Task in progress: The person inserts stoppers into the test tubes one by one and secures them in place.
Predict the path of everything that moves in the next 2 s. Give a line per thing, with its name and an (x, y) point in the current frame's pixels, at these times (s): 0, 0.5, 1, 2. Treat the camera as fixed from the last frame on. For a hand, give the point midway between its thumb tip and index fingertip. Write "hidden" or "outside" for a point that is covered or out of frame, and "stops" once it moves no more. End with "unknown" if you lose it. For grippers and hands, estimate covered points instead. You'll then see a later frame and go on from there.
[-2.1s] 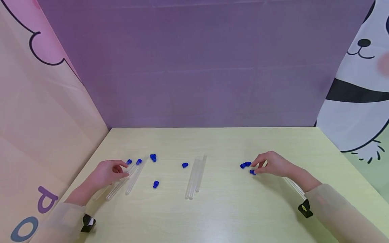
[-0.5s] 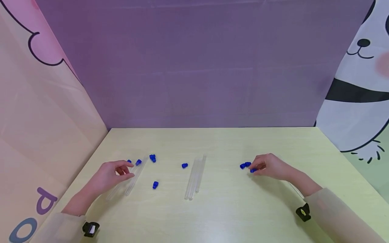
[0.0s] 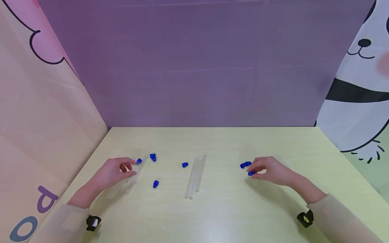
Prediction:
blue stopper: (154, 159) (154, 159) (154, 159) (159, 167)
left hand: (133, 168) (136, 167) (139, 168) (141, 166)

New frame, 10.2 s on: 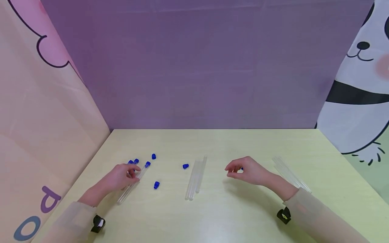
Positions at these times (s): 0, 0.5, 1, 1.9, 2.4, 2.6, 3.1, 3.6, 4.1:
left hand: (137, 174) (136, 174) (135, 171) (142, 168) (147, 163) (147, 161) (147, 156) stops
right hand: (221, 172) (220, 172) (220, 172) (213, 171) (206, 174) (204, 174) stops

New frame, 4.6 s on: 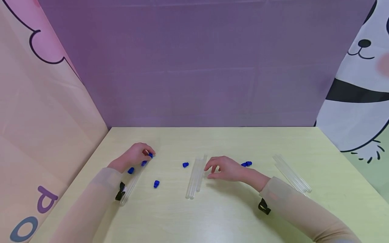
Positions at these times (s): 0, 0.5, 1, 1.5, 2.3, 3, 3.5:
blue stopper: (151, 155) (149, 153) (149, 155) (143, 155) (158, 162) (169, 164) (173, 162)
clear test tube: (202, 173) (202, 173) (202, 173) (213, 177) (216, 176) (220, 174) (224, 166)
left hand: (149, 155) (148, 153) (148, 155) (143, 155) (156, 163) (166, 165) (170, 162)
right hand: (201, 173) (199, 173) (197, 174) (202, 175) (208, 175) (216, 174) (219, 167)

